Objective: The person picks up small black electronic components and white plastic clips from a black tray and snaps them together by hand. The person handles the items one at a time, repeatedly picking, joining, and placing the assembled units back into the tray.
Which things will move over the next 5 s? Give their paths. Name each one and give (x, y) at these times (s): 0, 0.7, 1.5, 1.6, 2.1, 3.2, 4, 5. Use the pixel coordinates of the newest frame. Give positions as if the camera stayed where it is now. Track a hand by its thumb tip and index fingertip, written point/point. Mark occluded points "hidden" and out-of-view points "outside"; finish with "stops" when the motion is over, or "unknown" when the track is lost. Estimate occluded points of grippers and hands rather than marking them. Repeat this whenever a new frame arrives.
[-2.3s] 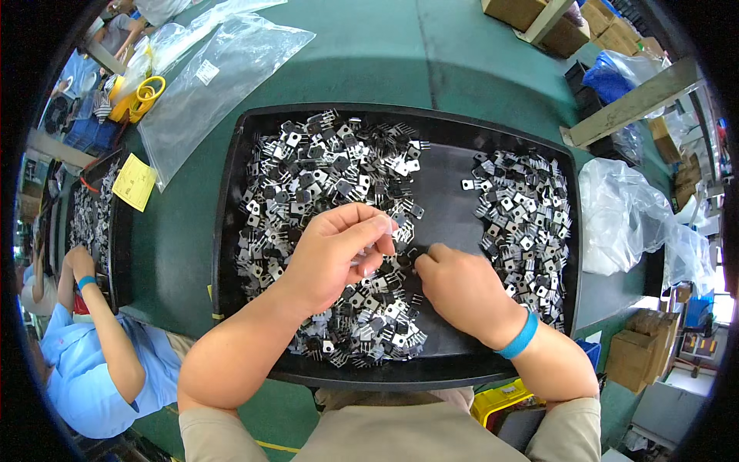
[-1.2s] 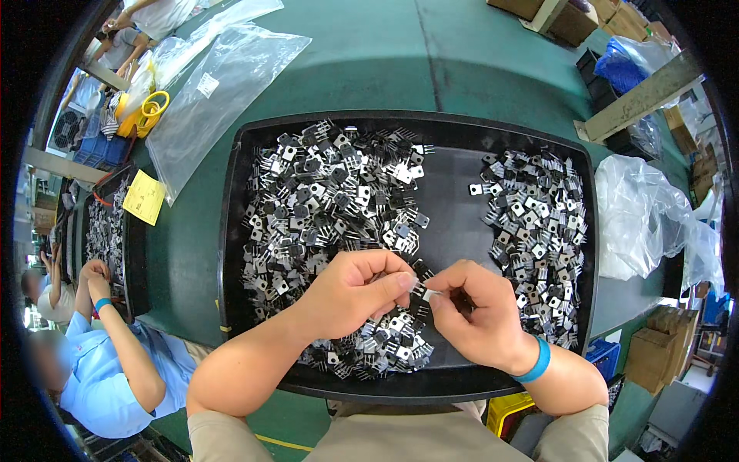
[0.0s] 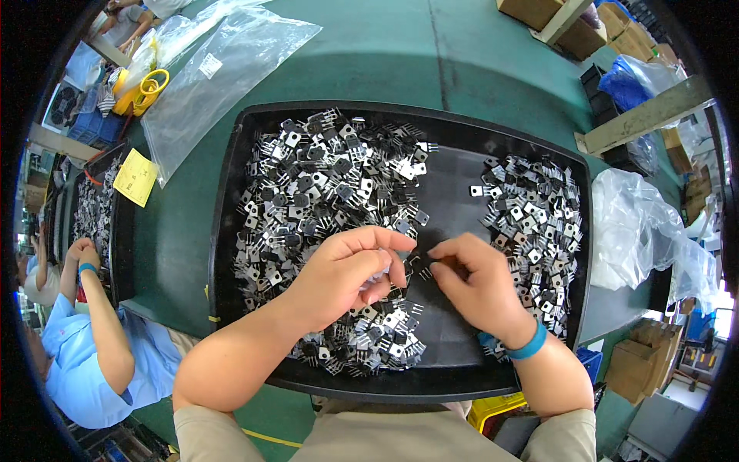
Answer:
bunch of white plastic clips: (380, 271) (379, 261) (385, 282) (385, 282) (385, 287) (385, 286) (372, 273) (386, 279)
black three-pin component: (427, 268) (438, 284) (422, 286) (422, 286) (412, 292) (430, 287) hidden hidden
black three-pin component: hidden hidden hidden hidden hidden hidden (413, 302) (426, 282)
left hand: (387, 259)/(409, 250) (395, 267)/(405, 252) (409, 296)/(410, 287) (409, 297)/(410, 288) (405, 301)/(408, 291) (411, 299)/(410, 299) (385, 253)/(415, 245) (412, 294)/(414, 285)
right hand: (442, 266)/(437, 257) (438, 285)/(443, 270) (436, 295)/(425, 279) (435, 296)/(424, 279) (430, 301)/(418, 286) (427, 283)/(426, 279) (423, 305)/(427, 291) (441, 289)/(434, 277)

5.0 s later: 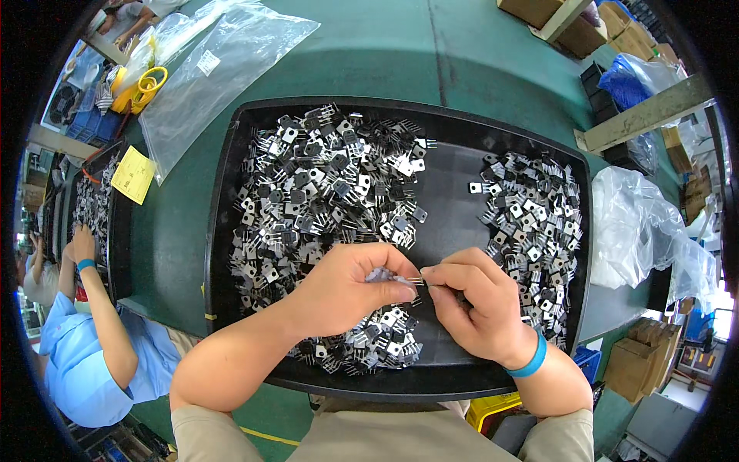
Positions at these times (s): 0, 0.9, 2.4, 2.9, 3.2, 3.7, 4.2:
bunch of white plastic clips: (385, 276) (380, 275) (374, 252) (370, 251) (374, 259) (378, 265) (378, 271)
black three-pin component: hidden hidden hidden (421, 289) (434, 286) (449, 277) (430, 281)
left hand: (410, 292)/(413, 283) (410, 290)/(409, 293) (396, 259)/(402, 249) (396, 258)/(401, 252) (404, 265)/(405, 265) (406, 270)/(411, 274) (408, 278)/(412, 281)
right hand: (440, 287)/(433, 274) (437, 288)/(430, 271) (392, 317)/(390, 303) (426, 294)/(422, 267) (435, 292)/(426, 260) (447, 291)/(442, 268) (437, 291)/(429, 273)

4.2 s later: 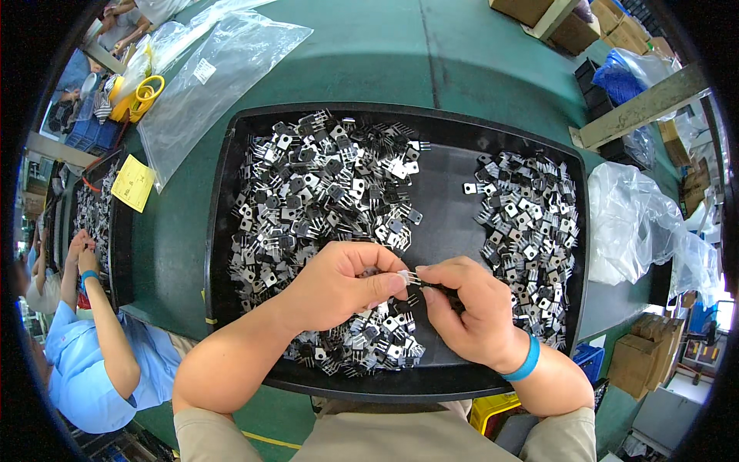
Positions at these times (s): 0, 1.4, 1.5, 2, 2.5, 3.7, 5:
bunch of white plastic clips: (374, 273) (379, 262) (379, 264) (370, 258) (372, 264) (371, 282) (374, 264)
black three-pin component: hidden hidden hidden (415, 277) (438, 275) (419, 289) hidden
left hand: (403, 280)/(408, 282) (393, 269)/(410, 258) (396, 268)/(410, 257) (396, 264)/(401, 263) (397, 263)/(404, 268) (406, 292)/(405, 295) (398, 265)/(408, 257)
right hand: (432, 291)/(423, 274) (424, 296)/(417, 284) (418, 307)/(411, 297) (422, 314)/(415, 299) (430, 290)/(441, 266) (420, 298)/(426, 281) (417, 327)/(418, 313)

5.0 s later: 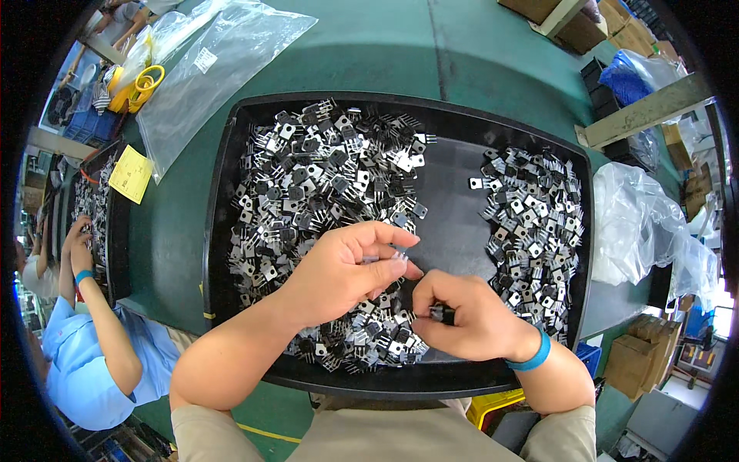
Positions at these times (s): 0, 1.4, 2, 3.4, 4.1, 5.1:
bunch of white plastic clips: (379, 259) (380, 262) (381, 269) (380, 281) (370, 265) (382, 284)
black three-pin component: (416, 315) (441, 271) (427, 278) (428, 285) hidden hidden
black three-pin component: hidden hidden hidden hidden (401, 324) (430, 284)
left hand: (403, 260)/(413, 252) (405, 272)/(409, 265) (408, 281)/(413, 275) (410, 292)/(409, 295) (384, 235)/(409, 241) (405, 269)/(417, 273)
right hand: (422, 324)/(422, 310) (447, 283)/(446, 267) (438, 289)/(432, 278) (423, 281)/(419, 279) (417, 348)/(417, 329) (439, 293)/(437, 280)

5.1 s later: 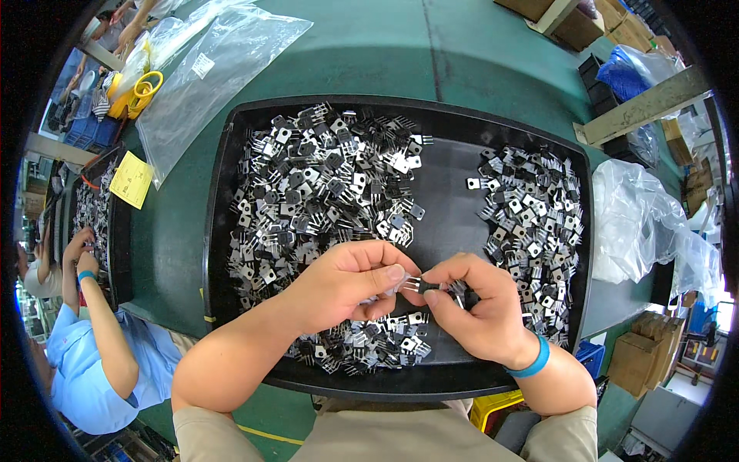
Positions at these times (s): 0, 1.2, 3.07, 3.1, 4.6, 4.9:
bunch of white plastic clips: (379, 286) (377, 280) (375, 274) (375, 273) (382, 266) (376, 306)
left hand: (401, 271)/(413, 275) (405, 285)/(410, 285) (405, 287)/(418, 264) (404, 285)/(417, 264) (398, 271)/(414, 265) (404, 266)/(423, 292)
right hand: (436, 294)/(433, 282) (427, 291)/(430, 281) (433, 294)/(430, 286) (434, 293)/(432, 284) (416, 326)/(424, 316) (418, 308)/(431, 297)

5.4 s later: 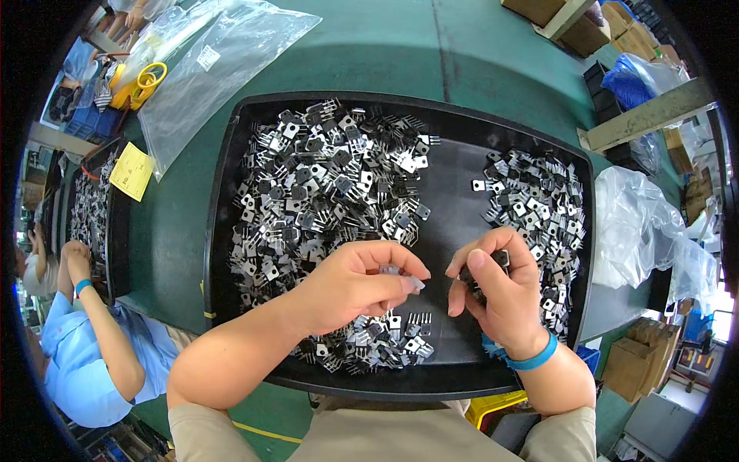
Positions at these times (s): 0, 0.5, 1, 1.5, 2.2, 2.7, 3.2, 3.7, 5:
bunch of white plastic clips: (390, 273) (383, 255) (387, 260) (388, 264) (389, 269) (387, 276) (381, 277) (379, 282) (376, 252)
left hand: (410, 282)/(422, 277) (403, 265)/(413, 242) (407, 275)/(418, 246) (410, 277)/(420, 248) (411, 285)/(421, 252) (410, 294)/(420, 258) (413, 292)/(411, 293) (406, 298)/(401, 298) (391, 266)/(408, 246)
right hand: (470, 256)/(474, 257) (434, 290)/(430, 276) (435, 300)/(434, 281) (434, 301)/(431, 286) (428, 301)/(432, 286) (421, 305)/(437, 285) (425, 297)/(443, 280) (418, 306)/(432, 287) (563, 360)/(567, 341)

